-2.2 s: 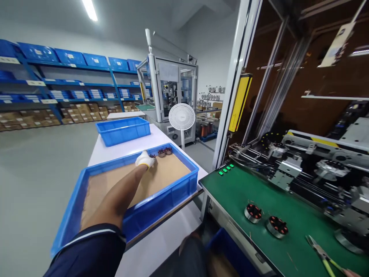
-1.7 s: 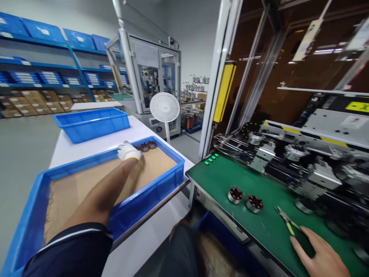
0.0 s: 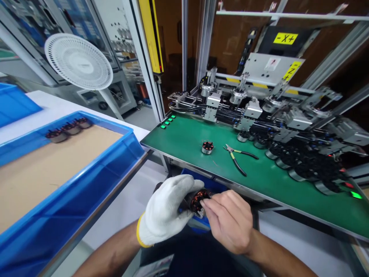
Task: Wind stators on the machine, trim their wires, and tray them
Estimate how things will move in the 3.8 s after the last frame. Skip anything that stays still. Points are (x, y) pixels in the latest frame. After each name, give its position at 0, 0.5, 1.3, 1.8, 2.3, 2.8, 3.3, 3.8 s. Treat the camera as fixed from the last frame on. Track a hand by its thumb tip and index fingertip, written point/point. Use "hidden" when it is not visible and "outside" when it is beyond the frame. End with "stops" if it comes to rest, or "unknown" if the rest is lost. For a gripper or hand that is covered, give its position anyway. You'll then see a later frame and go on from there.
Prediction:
copper-wound stator: (197, 200) (196, 198) (161, 182) (153, 178) (160, 182) (159, 183) (186, 200) (183, 205)
green and black wire cutters: (234, 154) (234, 154) (234, 154) (224, 221) (204, 224) (202, 224) (205, 180) (201, 183)
left hand: (195, 206)/(191, 178) (191, 202)/(190, 180) (174, 187)/(138, 156) (169, 181)/(126, 158) (173, 186)/(131, 160) (173, 187)/(134, 160) (178, 214)/(185, 168) (181, 217)/(186, 173)
right hand: (207, 203)/(202, 206) (203, 198)/(201, 207) (235, 162)/(240, 151) (223, 240)/(214, 208) outside/(194, 221) (202, 259)/(190, 219) (209, 207)/(194, 183) (204, 215)/(189, 188)

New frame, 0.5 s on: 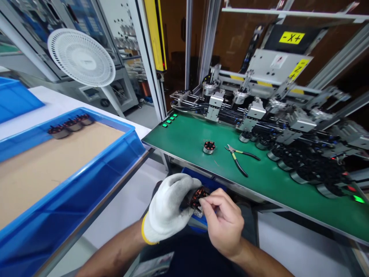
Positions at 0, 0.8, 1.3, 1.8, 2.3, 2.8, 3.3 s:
copper-wound stator: (198, 198) (162, 180) (155, 176) (161, 181) (160, 181) (187, 200) (184, 204)
green and black wire cutters: (235, 154) (235, 154) (225, 221) (204, 224) (202, 224) (208, 180) (203, 183)
left hand: (192, 201)/(192, 179) (176, 186)/(140, 154) (170, 180)/(128, 156) (174, 185)/(133, 158) (174, 186)/(136, 158) (178, 212)/(187, 167) (182, 216)/(188, 172)
right hand: (204, 198)/(203, 207) (236, 162)/(241, 152) (223, 241)/(215, 208) outside/(195, 220) (202, 258)/(190, 218) (211, 207)/(196, 183) (206, 215)/(190, 187)

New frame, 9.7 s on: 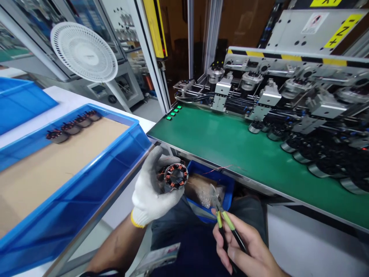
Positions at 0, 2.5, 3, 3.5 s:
copper-wound stator: (176, 175) (184, 203) (182, 202) (98, 176)
green and black wire cutters: (222, 218) hidden hidden (231, 144)
left hand: (182, 186)/(160, 148) (191, 217)/(196, 169) (189, 213)/(194, 167) (107, 183)/(86, 150)

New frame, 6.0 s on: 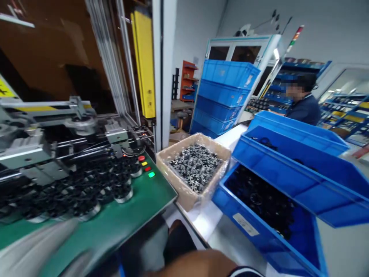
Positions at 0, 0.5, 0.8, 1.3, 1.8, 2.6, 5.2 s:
steel stator core: hidden hidden hidden (208, 176) (202, 253) (212, 249) (199, 250)
black plastic end cap: hidden hidden hidden hidden (237, 220) (225, 253) hidden

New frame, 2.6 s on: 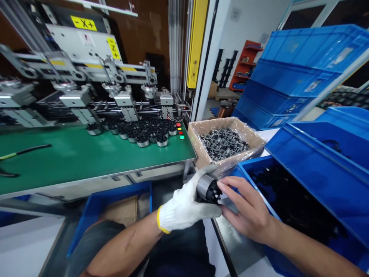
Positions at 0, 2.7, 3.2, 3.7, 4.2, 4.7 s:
steel stator core: (206, 188) (195, 177) (206, 187) (206, 188) (202, 196) (207, 195)
black plastic end cap: (214, 192) hidden (199, 186) hidden hidden hidden
black plastic end cap: hidden (274, 152) (216, 191) (215, 192) (210, 202) (213, 199)
left hand: (221, 213)/(212, 167) (186, 179)/(198, 161) (220, 209)/(211, 172) (217, 209)/(213, 176) (199, 212)/(207, 177) (209, 208)/(210, 181)
right hand: (225, 198)/(218, 186) (274, 168)/(268, 163) (226, 199)/(218, 184) (222, 199)/(217, 187) (222, 200)/(221, 194) (233, 207)/(222, 197)

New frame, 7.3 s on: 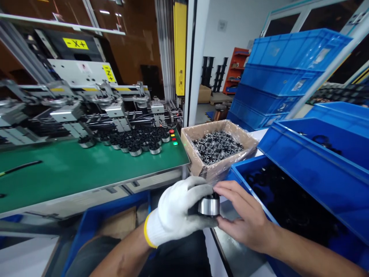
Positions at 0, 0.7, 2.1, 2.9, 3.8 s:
steel stator core: (209, 205) (210, 200) (83, 142) stops
black plastic end cap: (211, 195) (211, 190) hidden (79, 140) (79, 140)
left hand: (220, 224)/(214, 189) (209, 214)/(209, 183) (111, 136)/(96, 131) (216, 142)/(213, 138) (170, 182)/(191, 176)
right hand: (222, 206)/(214, 191) (216, 203)/(214, 187) (251, 181)/(242, 175) (256, 184)/(247, 182) (234, 168)/(242, 165)

